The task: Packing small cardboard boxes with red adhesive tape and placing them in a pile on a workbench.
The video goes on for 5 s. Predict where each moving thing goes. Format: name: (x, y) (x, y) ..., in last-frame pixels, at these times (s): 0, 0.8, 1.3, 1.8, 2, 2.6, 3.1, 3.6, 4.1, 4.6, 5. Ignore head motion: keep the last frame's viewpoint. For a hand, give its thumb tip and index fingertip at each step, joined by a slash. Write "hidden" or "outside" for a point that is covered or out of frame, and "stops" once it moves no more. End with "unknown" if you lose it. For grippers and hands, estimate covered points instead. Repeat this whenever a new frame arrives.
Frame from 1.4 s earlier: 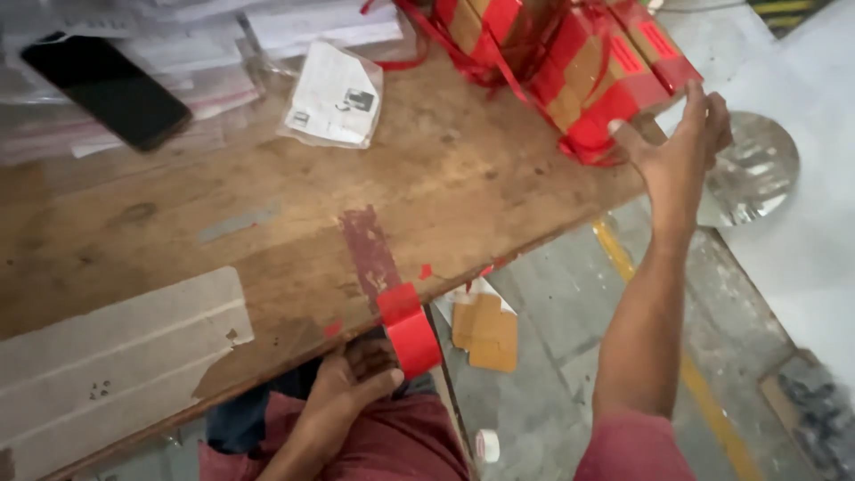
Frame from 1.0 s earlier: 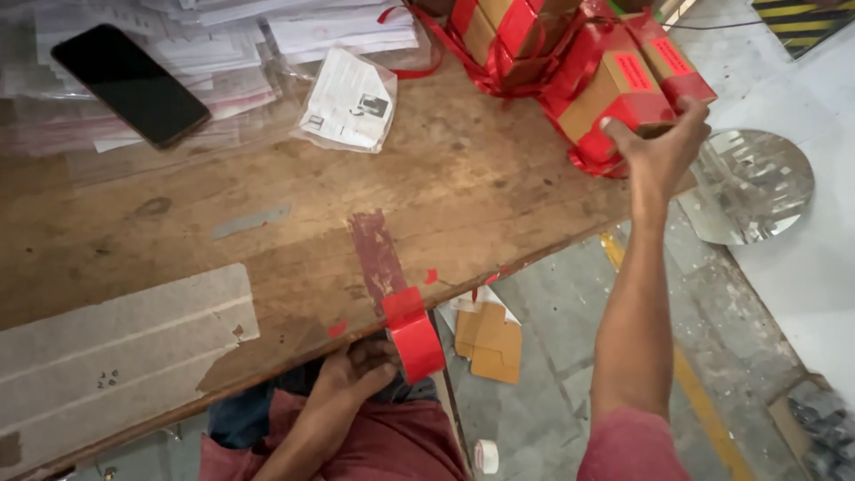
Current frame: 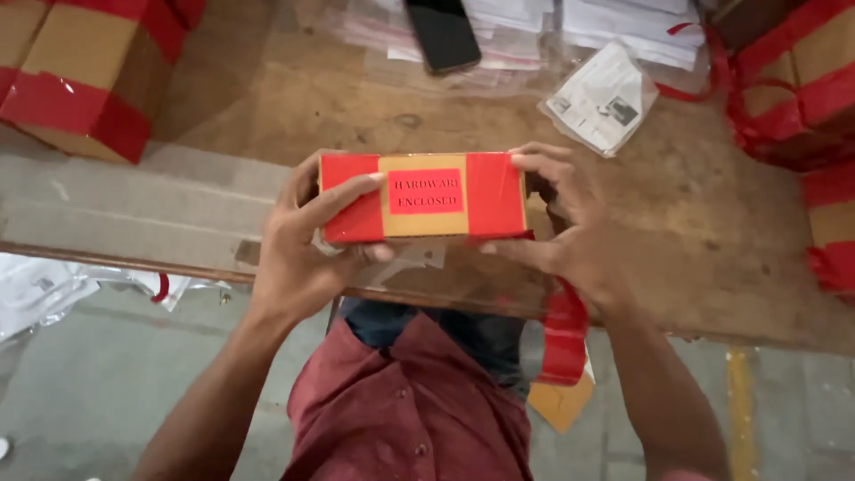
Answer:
red-taped cardboard box with label and ribbon: (422, 198) (395, 182) (417, 193) (407, 189) (409, 192) (405, 189) (405, 190) (394, 187) (390, 181) (395, 186) (402, 193)
metal cutter blade: (473, 162) (473, 162) (555, 222) (618, 268) (623, 287) (622, 282) (625, 279) (618, 275) (615, 276) (600, 282) hidden
left hand: (397, 257)/(378, 181) (377, 237)/(410, 220) (405, 257)/(419, 226) (411, 247)/(411, 219) (411, 244)/(412, 222) (413, 237)/(411, 223) (417, 233)/(413, 225) (410, 229)/(405, 225) (404, 225)/(401, 223) (409, 227)/(404, 226) (410, 237)/(404, 225)
right hand: (489, 251)/(513, 166) (636, 261)/(641, 239) (536, 235)/(531, 207) (634, 331)/(640, 275) (644, 327)/(640, 301) (648, 325)/(647, 297) (658, 319)/(650, 292) (638, 313)/(642, 282) (640, 305)/(640, 278) (602, 311)/(614, 277) (635, 318)/(638, 317)

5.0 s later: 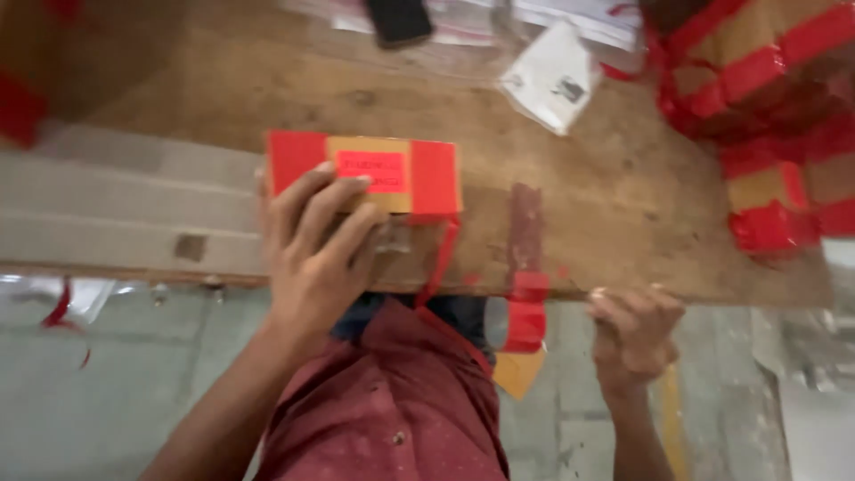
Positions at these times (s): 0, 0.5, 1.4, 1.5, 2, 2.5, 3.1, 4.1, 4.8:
red-taped cardboard box with label and ribbon: (365, 175) (370, 180) (368, 174) (368, 175) (369, 179) (379, 191) (431, 195) (426, 188) (425, 192)
metal cutter blade: hidden hidden hidden hidden hidden hidden (510, 168) (482, 181) (510, 237)
left hand: (375, 222)/(369, 209) (384, 226)/(382, 212) (388, 242)/(380, 218) (390, 243)/(381, 215) (391, 248)/(381, 218) (357, 241)/(324, 138) (461, 343)/(449, 260) (445, 290)/(438, 212) (444, 281)/(435, 218)
right hand: (593, 298)/(596, 298) (493, 232)/(483, 203) (468, 246)/(412, 206) (453, 252)/(405, 206) (480, 234)/(454, 208) (512, 243)/(495, 223) (512, 179)/(509, 165) (488, 189)/(481, 172) (526, 252)/(512, 234)

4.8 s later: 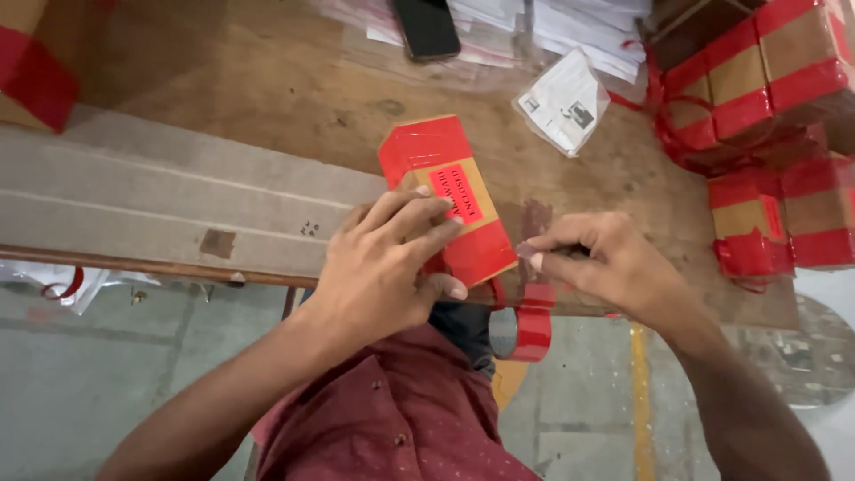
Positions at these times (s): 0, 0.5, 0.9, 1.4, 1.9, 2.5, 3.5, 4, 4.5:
red-taped cardboard box with label and ribbon: (449, 203) (456, 197) (451, 195) (450, 193) (460, 200) (456, 189) (439, 212) (428, 211) (438, 229)
metal cutter blade: (526, 251) (520, 247) (522, 264) (525, 254) (566, 230) (558, 220) hidden hidden (582, 244)
left hand: (463, 291)/(457, 229) (455, 283)/(459, 223) (458, 287)/(456, 220) (457, 289)/(456, 222) (468, 285)/(451, 217) (486, 237)/(472, 86) (391, 248)/(402, 226) (400, 247)/(444, 176) (418, 222)/(446, 171)
right hand: (542, 267)/(527, 249) (531, 260)/(526, 251) (535, 279)/(528, 264) (539, 261)/(529, 246) (571, 242)/(560, 229) (534, 224)/(546, 187) (486, 252)/(477, 181) (483, 253)/(481, 174) (475, 271)/(544, 161)

